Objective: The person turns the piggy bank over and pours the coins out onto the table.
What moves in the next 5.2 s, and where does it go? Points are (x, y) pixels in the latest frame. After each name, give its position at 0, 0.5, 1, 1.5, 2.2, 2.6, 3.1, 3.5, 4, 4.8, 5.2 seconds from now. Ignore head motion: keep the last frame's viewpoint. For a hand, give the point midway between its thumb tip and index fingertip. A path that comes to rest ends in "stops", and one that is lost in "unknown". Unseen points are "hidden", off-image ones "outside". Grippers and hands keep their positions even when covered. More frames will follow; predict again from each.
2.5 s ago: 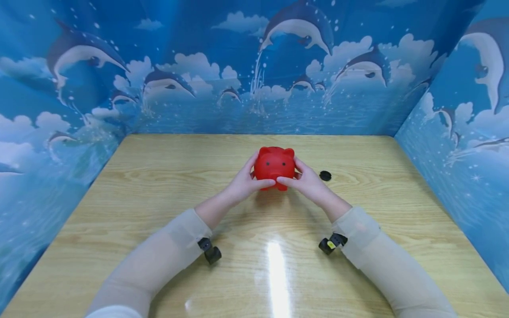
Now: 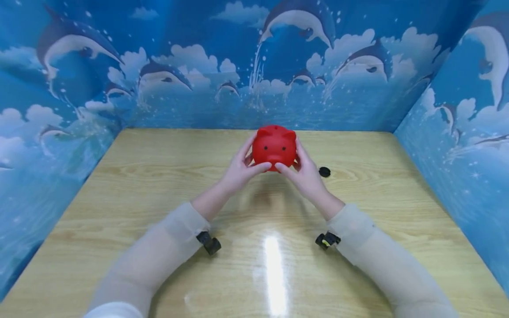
red piggy bank: (274, 148) (273, 159) (272, 161) (272, 154) (272, 139) (271, 160) (277, 131) (272, 159) (272, 153) (272, 150) (271, 159)
right hand: (282, 149) (280, 151) (279, 156) (282, 147) (283, 144) (276, 157) (287, 138) (278, 155) (280, 149) (280, 148) (278, 154)

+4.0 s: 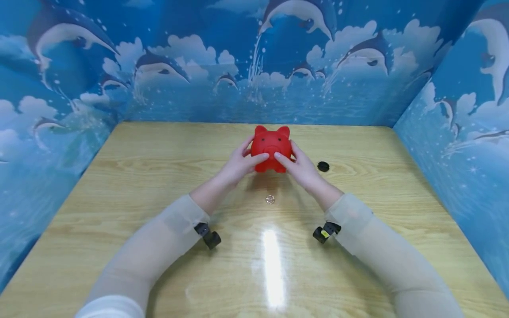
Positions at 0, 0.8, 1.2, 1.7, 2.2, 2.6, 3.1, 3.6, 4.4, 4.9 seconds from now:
red piggy bank: (271, 148) (271, 145) (270, 154) (272, 138) (270, 154) (272, 148) (272, 133) (269, 153) stops

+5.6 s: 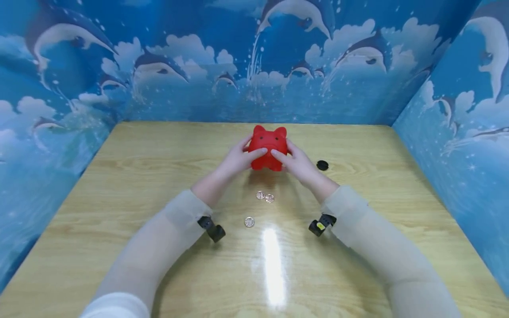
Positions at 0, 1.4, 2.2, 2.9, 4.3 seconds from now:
red piggy bank: (268, 148) (270, 128) (271, 129) (273, 124) (273, 125)
right hand: (274, 141) (281, 133) stops

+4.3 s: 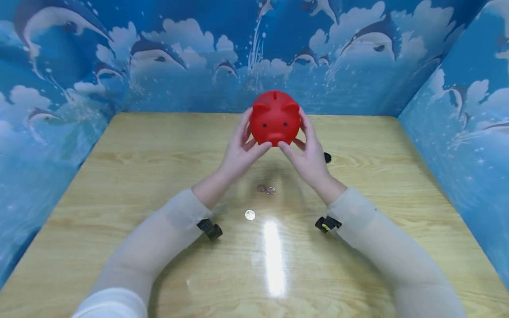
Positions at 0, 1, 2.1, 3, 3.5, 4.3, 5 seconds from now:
red piggy bank: (275, 117) (271, 142) (273, 108) (275, 109) (269, 141) stops
left hand: (262, 125) (261, 133) (260, 115) (262, 113) (260, 133) stops
right hand: (286, 126) (278, 137) (284, 117) (285, 116) (280, 136) stops

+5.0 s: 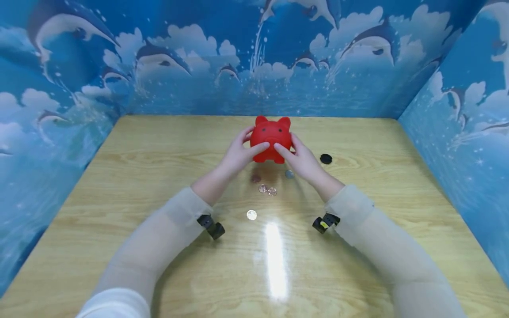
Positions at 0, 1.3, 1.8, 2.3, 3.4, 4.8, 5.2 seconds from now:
red piggy bank: (271, 140) (279, 109) (271, 144) (273, 146) (272, 142) (274, 134) (276, 129)
left hand: (260, 133) (265, 115) (262, 137) (263, 140) (264, 135) (265, 128) (267, 125)
right hand: (278, 136) (289, 118) (279, 141) (282, 143) (283, 138) (286, 130) (289, 129)

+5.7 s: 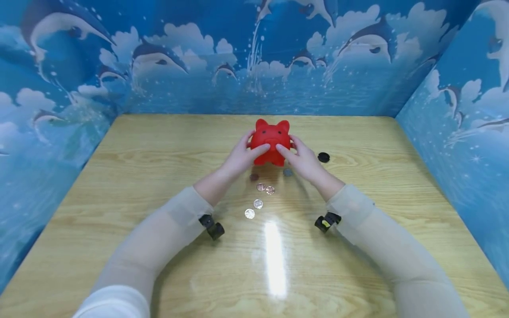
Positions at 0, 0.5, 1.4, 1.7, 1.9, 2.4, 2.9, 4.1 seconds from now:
red piggy bank: (270, 142) (272, 133) (275, 125) (271, 140) (271, 145) (278, 115) (270, 143) (267, 136)
left hand: (262, 134) (263, 127) (266, 123) (262, 134) (262, 138) (268, 122) (262, 138) (263, 136)
right hand: (282, 136) (282, 129) (287, 124) (281, 137) (280, 140) (291, 124) (283, 140) (274, 137)

